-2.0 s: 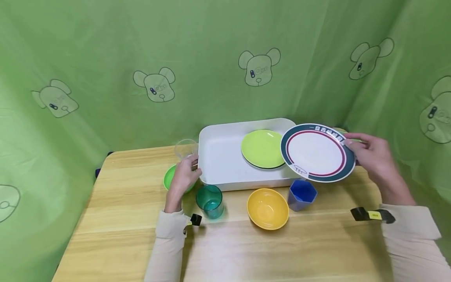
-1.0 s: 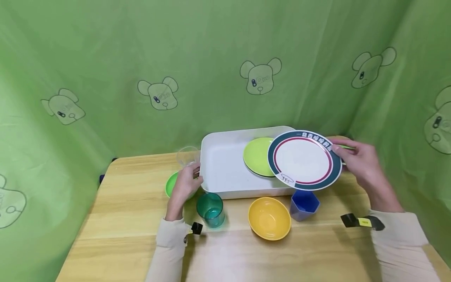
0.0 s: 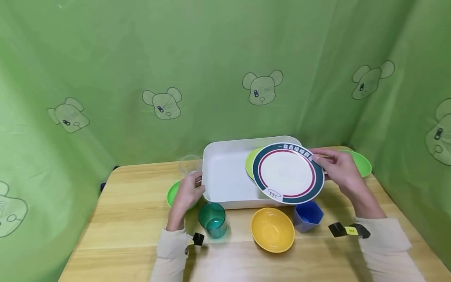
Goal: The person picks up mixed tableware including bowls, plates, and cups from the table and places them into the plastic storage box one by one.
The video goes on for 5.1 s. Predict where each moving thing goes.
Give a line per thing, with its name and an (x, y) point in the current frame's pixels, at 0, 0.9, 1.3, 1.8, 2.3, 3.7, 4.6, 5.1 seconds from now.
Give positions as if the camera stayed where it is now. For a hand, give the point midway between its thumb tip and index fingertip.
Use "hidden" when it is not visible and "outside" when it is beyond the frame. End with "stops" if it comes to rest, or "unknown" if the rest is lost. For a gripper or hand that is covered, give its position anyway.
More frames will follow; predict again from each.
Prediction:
white plate with teal and red rim: (288, 173) (275, 176) (269, 176) (268, 175) (264, 159) (266, 163) (271, 167) (271, 166)
left hand: (216, 179) (232, 174) (252, 169) (253, 167) (253, 153) (259, 160) (258, 164) (262, 158)
right hand: (321, 153) (309, 157) (304, 157) (306, 158) (323, 161) (325, 176) stops

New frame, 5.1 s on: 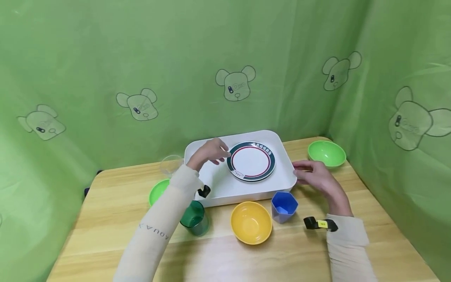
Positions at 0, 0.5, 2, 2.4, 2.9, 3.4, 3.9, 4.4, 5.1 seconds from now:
green plastic bowl: (327, 154) (327, 154) (327, 154) (326, 155) (326, 155) (327, 158) (327, 152) (306, 147) (282, 151)
left hand: (241, 153) (225, 150) (186, 161) (187, 162) (187, 163) (187, 164) (190, 164) (194, 168) (199, 177)
right hand: (302, 168) (301, 168) (346, 154) (351, 157) (349, 160) (351, 163) (352, 153) (333, 144) (309, 142)

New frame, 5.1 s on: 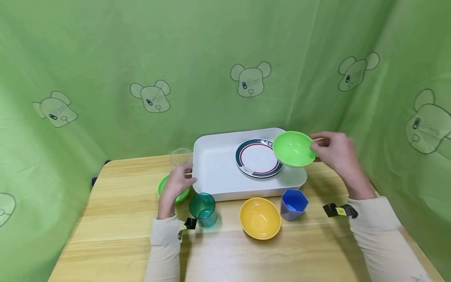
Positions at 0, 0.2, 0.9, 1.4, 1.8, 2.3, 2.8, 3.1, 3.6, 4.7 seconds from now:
green plastic bowl: (294, 149) (289, 150) (271, 151) (255, 157) (242, 160) (232, 163) (230, 164) (227, 167) (223, 166) (217, 177)
left hand: (209, 172) (208, 172) (208, 172) (208, 172) (209, 170) (222, 162) (229, 160) (224, 161) (222, 161) (218, 168)
right hand: (322, 142) (316, 141) (295, 142) (278, 147) (265, 150) (256, 154) (255, 155) (252, 158) (253, 161) (266, 196)

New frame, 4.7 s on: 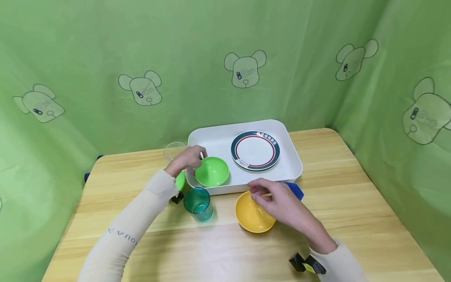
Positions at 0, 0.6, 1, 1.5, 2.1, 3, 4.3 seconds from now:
green plastic bowl: (212, 172) (211, 175) (201, 176) stops
yellow plastic bowl: (254, 212) (254, 212) (254, 212) (254, 211) (254, 211) (249, 206) (227, 169)
left hand: (213, 162) (214, 161) (211, 152) (203, 147) (202, 150) (205, 157) (202, 163)
right hand: (261, 190) (268, 197) (268, 197) (271, 199) (272, 196) (272, 189) (252, 153)

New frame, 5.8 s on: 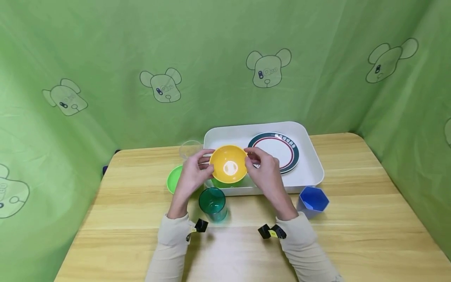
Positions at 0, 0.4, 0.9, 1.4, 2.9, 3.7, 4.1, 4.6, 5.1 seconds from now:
yellow plastic bowl: (229, 164) (227, 167) (228, 170) stops
green plastic bowl: (175, 179) (175, 179) (175, 179) (175, 179) (182, 180) (178, 175) (179, 166) (194, 157) (217, 161)
left hand: (227, 159) (225, 162) (226, 164) (226, 164) (187, 168) (178, 170) (177, 163) (193, 155) (214, 156)
right hand: (256, 153) (260, 151) (268, 151) (269, 151) (268, 151) (262, 159) (261, 159) (261, 158) (258, 155)

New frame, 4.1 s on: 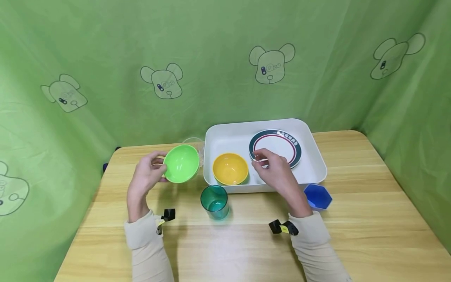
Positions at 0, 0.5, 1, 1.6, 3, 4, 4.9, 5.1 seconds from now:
green plastic bowl: (181, 164) (197, 154) (219, 158) (231, 161) (236, 160) (231, 166) stops
left hand: (179, 161) (194, 152) (216, 153) (228, 154) (222, 153) (204, 153) (199, 150) (196, 148)

